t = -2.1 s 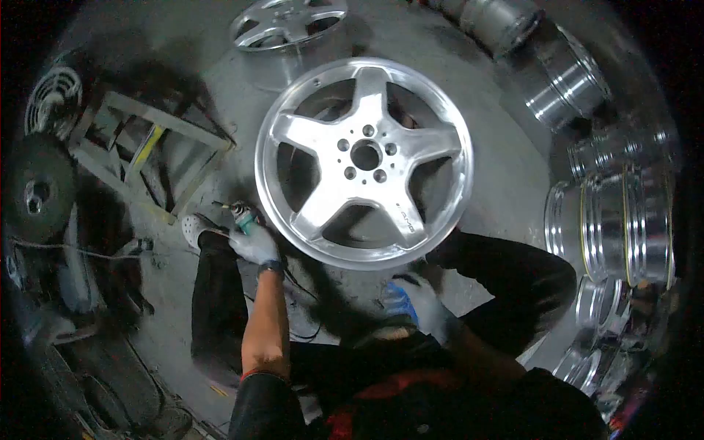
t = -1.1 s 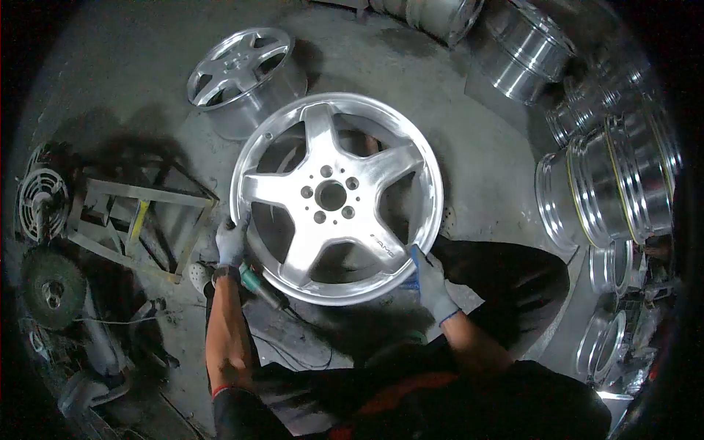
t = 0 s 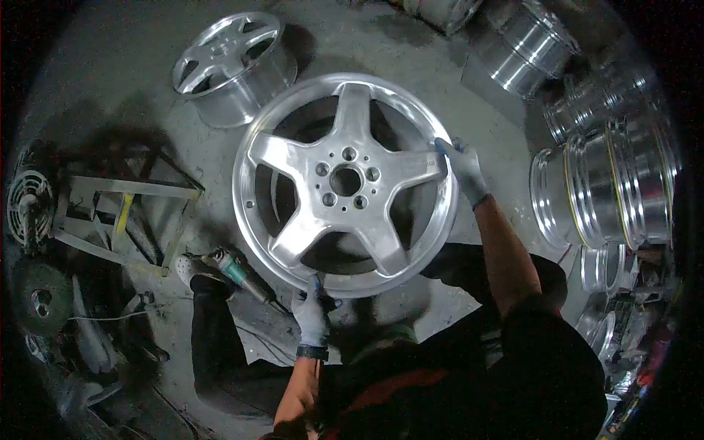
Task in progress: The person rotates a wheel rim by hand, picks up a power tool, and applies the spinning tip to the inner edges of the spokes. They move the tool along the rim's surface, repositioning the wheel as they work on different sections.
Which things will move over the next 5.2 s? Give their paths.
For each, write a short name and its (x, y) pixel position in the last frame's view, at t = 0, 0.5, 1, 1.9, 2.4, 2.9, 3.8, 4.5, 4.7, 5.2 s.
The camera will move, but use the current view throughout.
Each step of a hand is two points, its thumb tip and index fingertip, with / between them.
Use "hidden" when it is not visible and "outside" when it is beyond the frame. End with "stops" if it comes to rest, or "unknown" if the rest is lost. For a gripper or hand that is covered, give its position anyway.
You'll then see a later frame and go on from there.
green angle grinder with yellow tip: (238, 273) (238, 273) (238, 273) (229, 266) (240, 325) (445, 363) (456, 313) (457, 313) (456, 310) (478, 305)
left hand: (312, 273)/(317, 277) (317, 276)/(324, 277) (247, 283)/(240, 285) (252, 271)/(245, 274) (280, 336)/(264, 318) (438, 378)/(423, 341) (421, 367)/(415, 327) (444, 317)/(453, 303) (452, 321)/(460, 296) (466, 311)/(472, 289)
right hand: (438, 138)/(439, 143) (445, 129)/(442, 132) (516, 132)/(513, 129) (502, 182)/(508, 164) (375, 355)/(377, 287) (456, 367)/(429, 326) (438, 333)/(451, 281) (459, 326)/(449, 289) (461, 332)/(452, 294) (471, 325)/(465, 284)

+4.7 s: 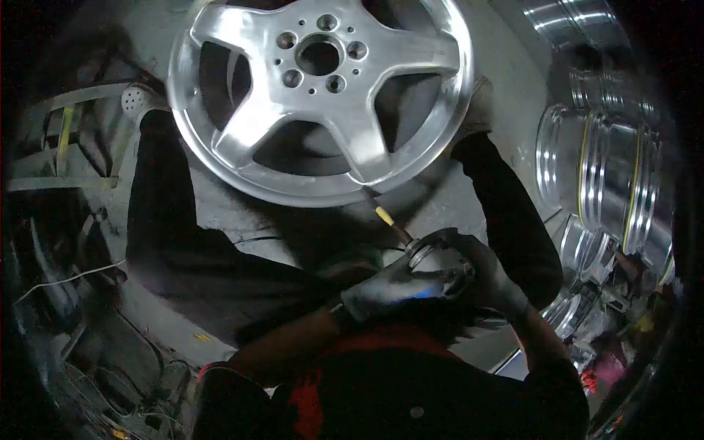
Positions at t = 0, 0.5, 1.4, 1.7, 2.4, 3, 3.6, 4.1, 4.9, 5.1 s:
green angle grinder with yellow tip: (445, 267) (471, 262) (459, 273) (451, 272) (443, 274) (439, 275) (437, 276) (438, 277) (419, 281) (414, 283)
left hand: (435, 278)/(450, 243) (453, 264)/(465, 234) (446, 257)/(467, 245) (433, 253)/(454, 245) (425, 254)/(446, 249) (423, 258)/(444, 250) (416, 256)/(437, 247) (410, 250)/(440, 241) (385, 256)/(424, 242) (375, 258)/(416, 249)
right hand: (441, 289)/(441, 238) (456, 283)/(459, 226) (442, 285)/(460, 232) (433, 290)/(453, 232) (428, 287)/(449, 238) (427, 287)/(449, 239) (427, 284)/(449, 238) (429, 293)/(448, 238) (420, 295)/(430, 242) (413, 294)/(422, 241)

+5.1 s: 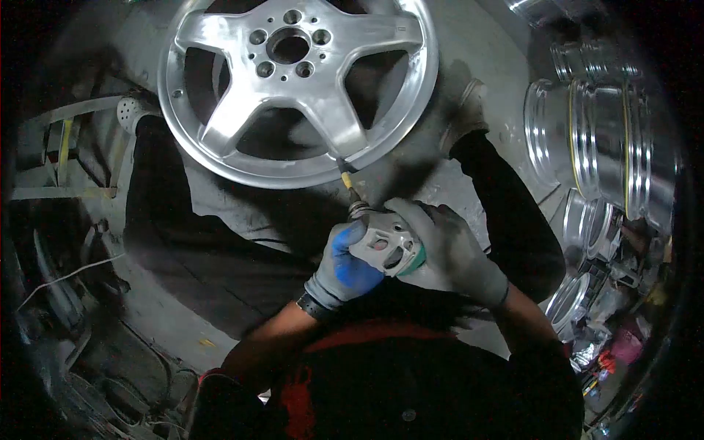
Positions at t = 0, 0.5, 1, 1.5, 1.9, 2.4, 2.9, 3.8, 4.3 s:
green angle grinder with yellow tip: (392, 245) (392, 246) (395, 246) (418, 231) (398, 248) (402, 247) (415, 239) (418, 240) (400, 246)
left hand: (348, 221)/(392, 211) (347, 223)/(393, 212) (353, 221)/(396, 211) (383, 202)/(417, 193) (354, 221)/(395, 207) (357, 219)/(399, 210) (373, 207)/(415, 203) (378, 215)/(417, 209) (359, 220)/(393, 203)
right hand: (397, 263)/(397, 202) (395, 265)/(398, 203) (399, 261)/(401, 199) (415, 249)/(428, 186) (402, 263)/(409, 203) (403, 264)/(411, 201) (414, 259)/(424, 198) (415, 257)/(426, 197) (401, 264)/(406, 202)

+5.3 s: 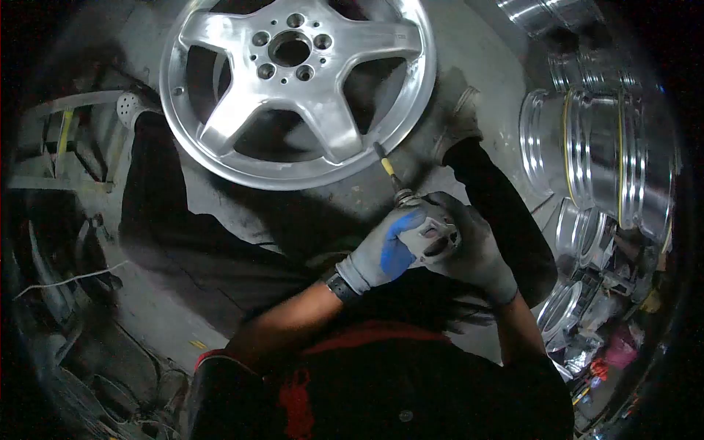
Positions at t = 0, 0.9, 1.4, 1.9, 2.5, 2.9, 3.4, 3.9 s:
green angle grinder with yellow tip: (431, 236) (410, 254) (512, 201) (511, 215) (481, 231) (515, 252) (525, 315) (539, 379)
left hand: (412, 209)/(441, 207) (380, 230)/(410, 221) (468, 278)/(467, 211) (441, 285)/(445, 238) (457, 239)/(456, 195) (450, 310)/(451, 240) (298, 201)/(288, 184) (256, 155)/(246, 163)
right hand: (424, 250)/(437, 193) (404, 272)/(407, 212) (515, 204)/(505, 171) (542, 231)/(496, 179) (516, 233)/(491, 192) (538, 279)/(523, 226) (539, 355)/(533, 261) (563, 414)/(597, 345)

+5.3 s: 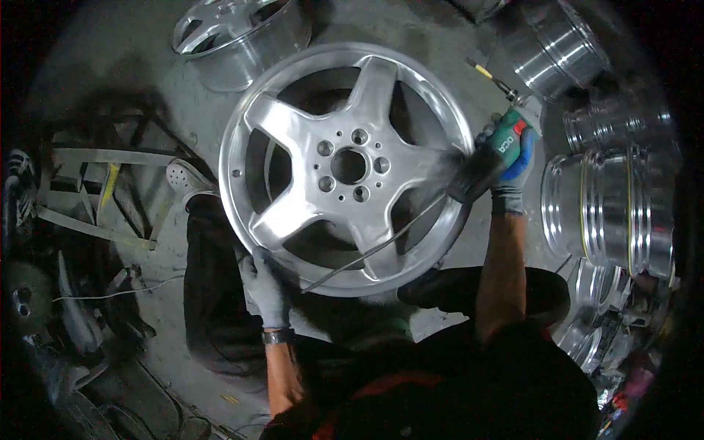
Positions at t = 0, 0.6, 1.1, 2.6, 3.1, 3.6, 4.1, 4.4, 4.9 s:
green angle grinder with yellow tip: (502, 145) (507, 189) (531, 266) (400, 367) (395, 370) (396, 372) (394, 373) (386, 369) (388, 371)
left hand: (255, 249)/(265, 254) (239, 231)/(248, 237) (276, 281)/(255, 274) (376, 371)/(380, 354) (378, 377)/(376, 358) (380, 380)/(380, 361) (376, 376)/(379, 360) (354, 358)/(367, 349) (363, 365)/(370, 352)
right hand: (530, 129)/(499, 110) (537, 177)/(503, 157) (537, 291)/(522, 229) (414, 355)/(400, 339) (410, 358)/(395, 342) (413, 363)/(398, 346) (409, 362)/(395, 345) (399, 359)/(384, 342) (402, 360)/(386, 343)

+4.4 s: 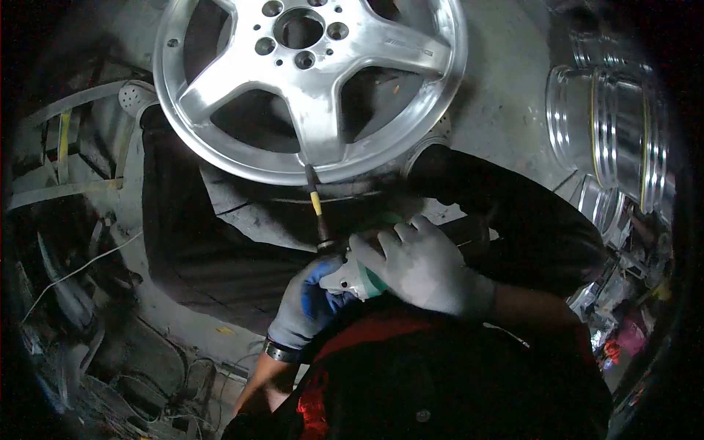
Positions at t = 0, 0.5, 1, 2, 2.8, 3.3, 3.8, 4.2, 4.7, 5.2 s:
green angle grinder with yellow tip: (368, 274) (371, 277) (364, 275) (373, 270) (367, 271) (382, 272) (374, 272) (403, 267) (409, 266) (399, 271)
left hand: (326, 261)/(343, 249) (337, 270)/(347, 253) (328, 261)/(341, 247) (328, 256)/(347, 241) (320, 254)/(343, 242) (359, 275)/(351, 246) (340, 265)/(348, 247) (356, 250)/(376, 238) (364, 247)/(382, 235) (354, 252)/(373, 240)
right hand: (384, 259)/(362, 235) (388, 261)/(365, 236) (381, 268)/(358, 235) (386, 275)/(362, 226) (383, 265)/(360, 228) (401, 278)/(378, 231) (391, 269)/(369, 233) (417, 273)/(396, 225) (425, 262)/(409, 222) (420, 267)/(402, 229)

